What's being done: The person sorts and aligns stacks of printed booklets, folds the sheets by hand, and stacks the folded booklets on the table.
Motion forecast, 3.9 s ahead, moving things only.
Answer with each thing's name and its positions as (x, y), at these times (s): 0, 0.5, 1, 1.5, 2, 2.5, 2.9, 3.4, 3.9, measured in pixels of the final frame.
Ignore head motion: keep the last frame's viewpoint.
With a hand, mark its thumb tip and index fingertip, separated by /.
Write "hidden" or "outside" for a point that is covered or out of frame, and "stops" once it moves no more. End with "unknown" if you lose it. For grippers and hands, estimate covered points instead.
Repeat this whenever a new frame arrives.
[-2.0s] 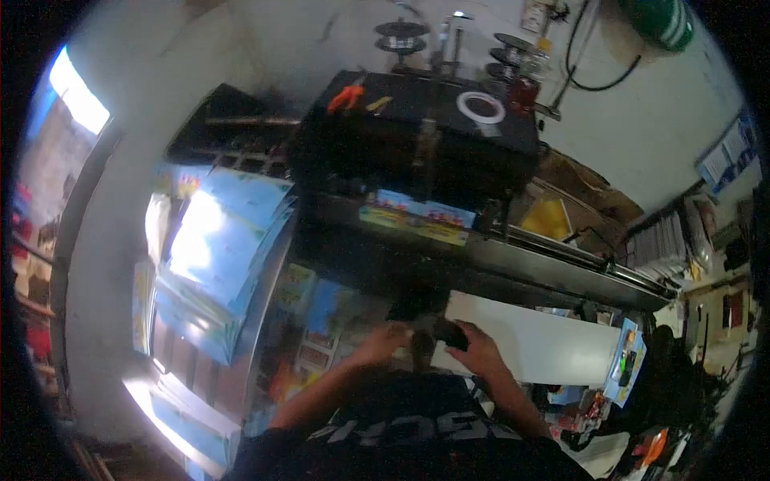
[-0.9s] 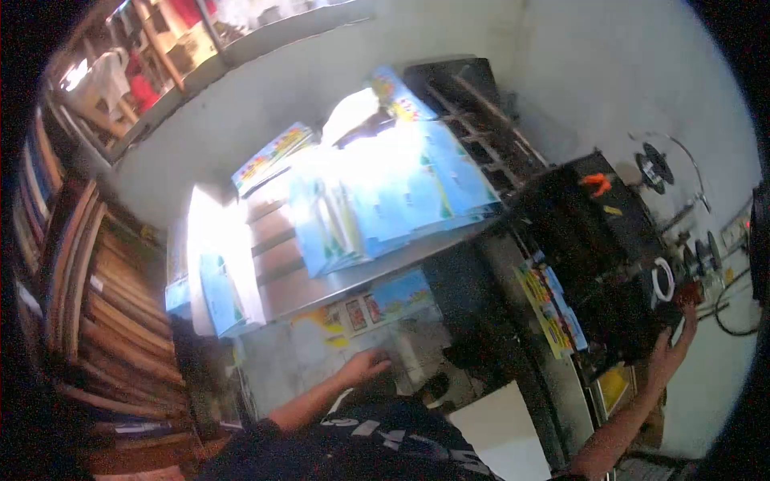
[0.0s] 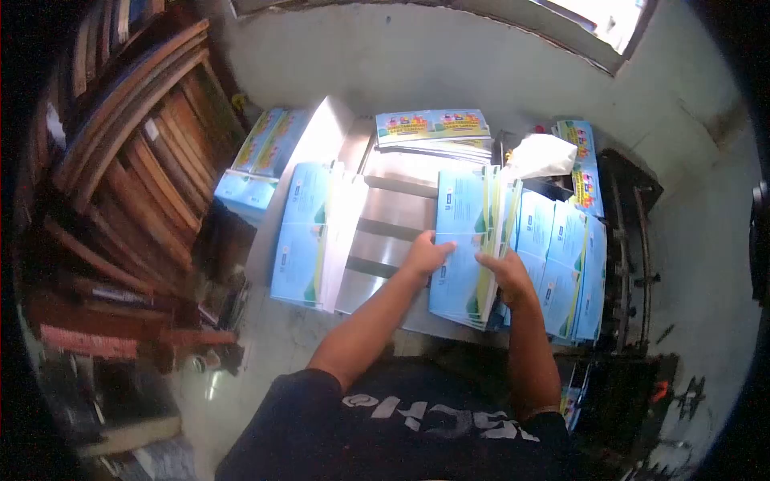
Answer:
stack of blue booklets: (313, 236) (313, 236) (314, 230) (304, 231) (325, 231) (338, 229) (344, 231) (336, 230) (338, 270)
left hand: (454, 243)/(450, 242) (460, 239)/(459, 237) (339, 237)/(304, 213) (344, 245)/(313, 217) (315, 224)/(287, 216) (332, 212)/(313, 232) (340, 213)/(313, 230) (338, 247)/(312, 220) (355, 285)/(336, 246)
right hand: (478, 257)/(481, 242) (493, 254)/(485, 248) (490, 259)/(485, 250) (485, 256)/(485, 249) (453, 232)/(481, 202) (343, 236)/(358, 225) (357, 238)/(372, 225) (391, 225)/(402, 205) (402, 254)/(383, 220)

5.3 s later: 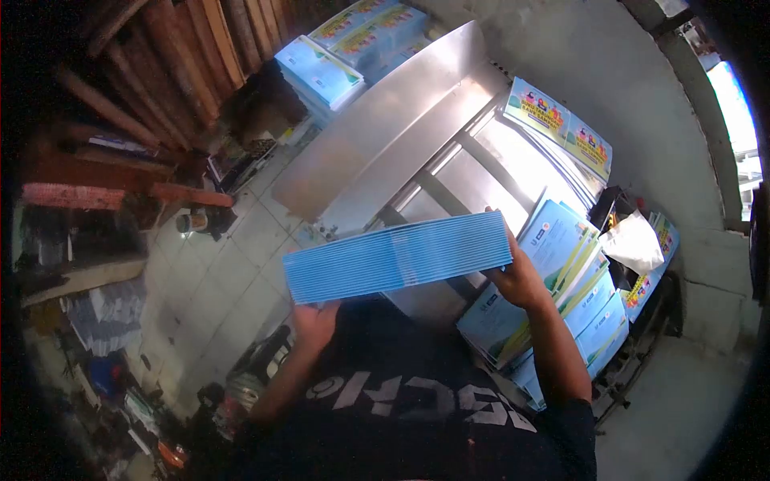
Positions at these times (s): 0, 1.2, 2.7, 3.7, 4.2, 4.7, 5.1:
stack of blue booklets: (399, 257) (382, 188) stops
thick stack of blue booklets: (535, 277) (535, 277) (508, 263) (502, 263) (509, 266) (497, 261) (491, 260)
left hand: (338, 289)/(317, 265) (329, 232)/(316, 224) (485, 257)/(476, 254) (472, 263)/(469, 261) (471, 267)/(468, 265) (455, 267)/(453, 259) (458, 265)/(459, 259)
right hand: (480, 270)/(496, 208) (477, 175)/(511, 141) (546, 316)/(539, 306) (554, 308)/(541, 303) (554, 316)/(549, 304) (570, 315)/(563, 306) (581, 314)/(571, 304)

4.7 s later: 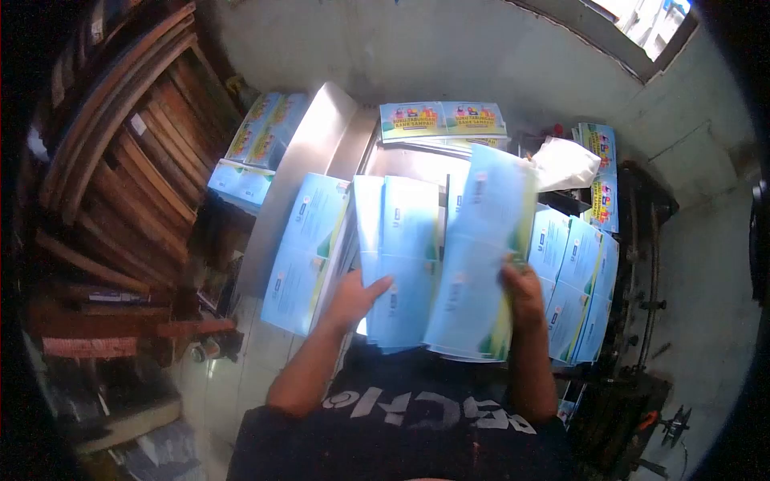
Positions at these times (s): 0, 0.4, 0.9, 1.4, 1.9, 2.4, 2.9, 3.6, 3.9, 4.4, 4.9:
thick stack of blue booklets: (431, 259) (422, 261) (421, 265) (408, 262) (371, 244) (392, 253) (400, 259) (454, 281) (500, 282) (526, 280) (457, 283)
left hand: (386, 281)/(388, 276) (385, 278)/(390, 273) (386, 279)/(390, 272) (376, 258)/(389, 259) (368, 264)/(340, 216) (392, 264)/(359, 219) (400, 265)/(368, 226) (447, 291)/(416, 245) (495, 262)/(499, 262) (535, 287)/(513, 261) (440, 282)/(426, 252)
right hand: (503, 263)/(494, 260) (514, 256)/(502, 253) (501, 256)/(487, 253) (412, 261)/(420, 256) (449, 255)/(461, 218) (457, 260)/(492, 221) (480, 254)/(494, 220) (533, 251)/(547, 212) (512, 270)/(545, 237) (531, 300)/(547, 277) (514, 294)/(534, 275)

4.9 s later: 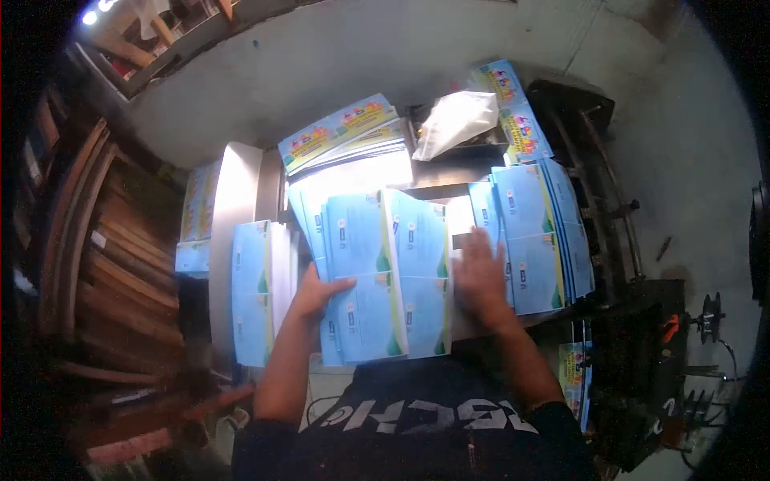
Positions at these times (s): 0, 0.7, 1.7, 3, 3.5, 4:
thick stack of blue booklets: (375, 274) (366, 268) (366, 266) (409, 308) (395, 322) (386, 317)
left hand: (359, 280)/(346, 257) (358, 276)/(335, 254) (350, 249)/(351, 253) (397, 349)/(397, 295) (356, 308)/(335, 280) (234, 325)/(284, 282)
right hand: (449, 262)/(466, 236) (401, 267)/(423, 232) (382, 274)/(403, 227) (512, 211)/(480, 218) (475, 230)/(453, 265) (510, 251)/(473, 227)

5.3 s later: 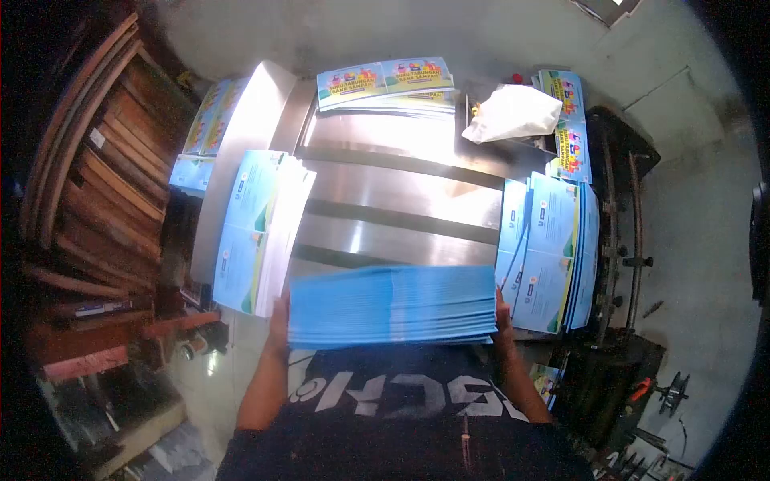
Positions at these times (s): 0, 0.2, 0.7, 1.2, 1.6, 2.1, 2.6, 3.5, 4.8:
thick stack of blue booklets: (393, 307) (399, 287) (400, 292) (399, 276) (403, 292) (394, 297) (396, 274) (389, 273) (391, 281)
left hand: (273, 295)/(307, 279) (265, 271)/(303, 250) (297, 265)/(324, 255) (298, 256)/(330, 255) (295, 272)/(324, 266) (277, 304)/(297, 272) (302, 289)/(303, 263) (303, 289)/(303, 263) (308, 308)/(301, 276)
right hand: (502, 296)/(479, 275) (526, 278)/(490, 258) (489, 280)/(493, 247) (413, 350)/(416, 293) (522, 213)/(473, 208) (514, 293)/(485, 256) (499, 264)/(486, 235) (460, 325)/(462, 321) (462, 272)/(465, 265)

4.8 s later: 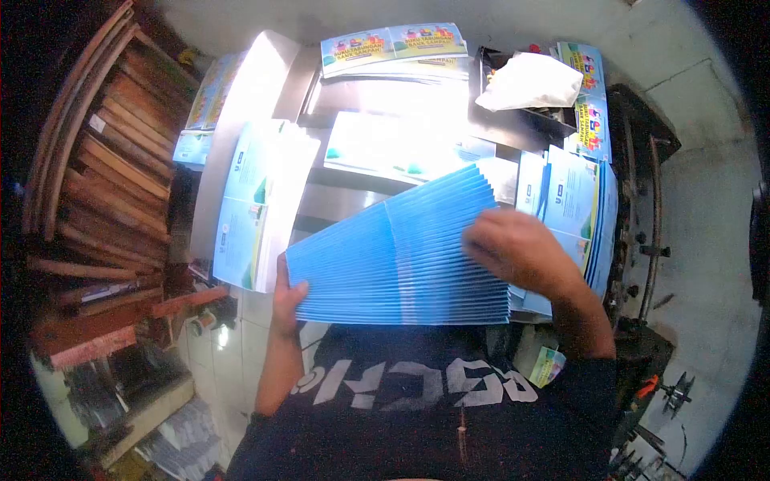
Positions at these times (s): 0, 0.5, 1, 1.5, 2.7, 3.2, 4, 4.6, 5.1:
thick stack of blue booklets: (397, 256) (397, 255) (398, 254) (396, 254) (399, 267) (403, 272) (401, 268) (405, 256) (401, 257)
left hand: (307, 285)/(301, 250) (305, 283)/(296, 243) (305, 278)/(300, 242) (301, 279)/(298, 243) (308, 294)/(303, 246) (310, 283)/(301, 235) (271, 267)/(305, 242) (302, 264)/(305, 227) (301, 264)/(303, 228)
right hand: (474, 249)/(478, 242) (464, 287)/(472, 284) (467, 292)/(474, 287) (455, 290)/(458, 285) (473, 275)/(471, 193) (495, 212)/(490, 197) (539, 262)/(507, 217) (468, 313)/(470, 306) (462, 309)/(457, 300)

